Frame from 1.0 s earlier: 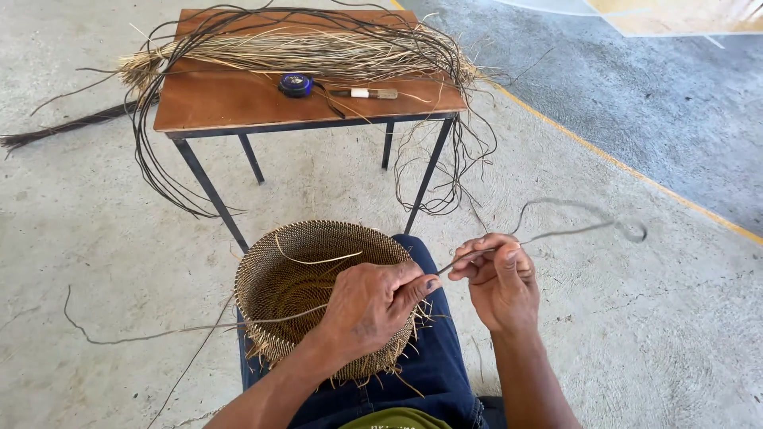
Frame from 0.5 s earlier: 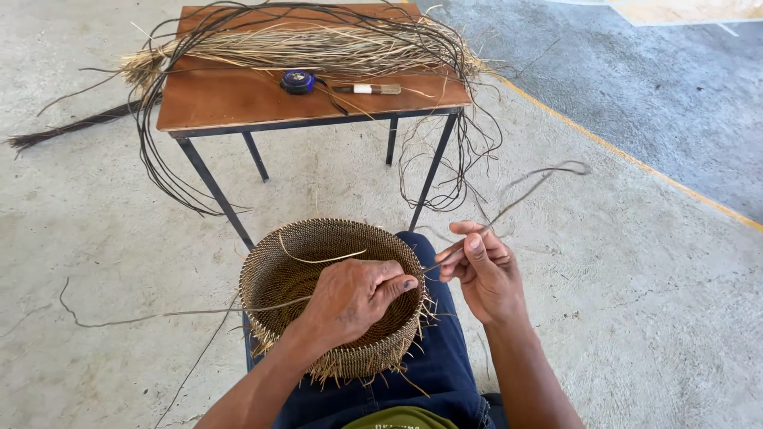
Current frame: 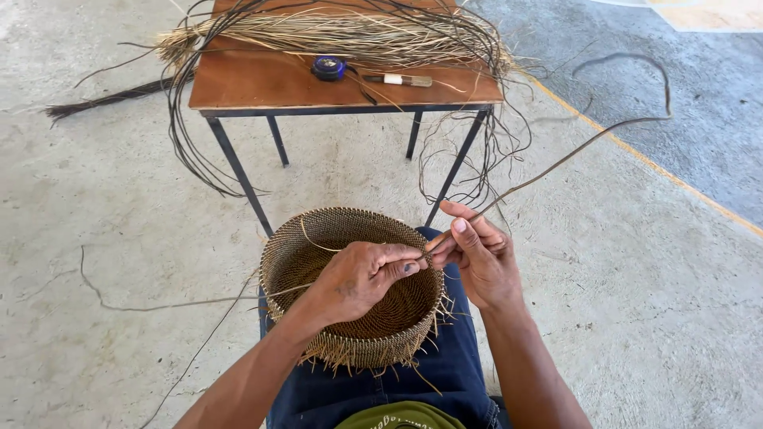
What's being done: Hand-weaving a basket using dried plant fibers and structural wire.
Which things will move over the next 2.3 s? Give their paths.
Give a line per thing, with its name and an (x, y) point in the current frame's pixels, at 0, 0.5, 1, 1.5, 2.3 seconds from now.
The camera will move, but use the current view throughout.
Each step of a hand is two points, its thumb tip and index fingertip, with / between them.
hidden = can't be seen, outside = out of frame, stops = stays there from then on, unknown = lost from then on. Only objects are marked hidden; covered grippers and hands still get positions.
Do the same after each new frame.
long brown plant fiber strand: (429, 253) (413, 239) (398, 243) (402, 239) (408, 268)
left hand: (413, 265)/(421, 253) (392, 244)/(390, 248) (375, 256)/(374, 260) (385, 250)/(382, 258) (377, 281)/(379, 282)
right hand: (462, 223)/(444, 206) (441, 223)/(431, 207) (437, 214)/(427, 201) (449, 213)/(436, 214) (467, 237)/(452, 242)

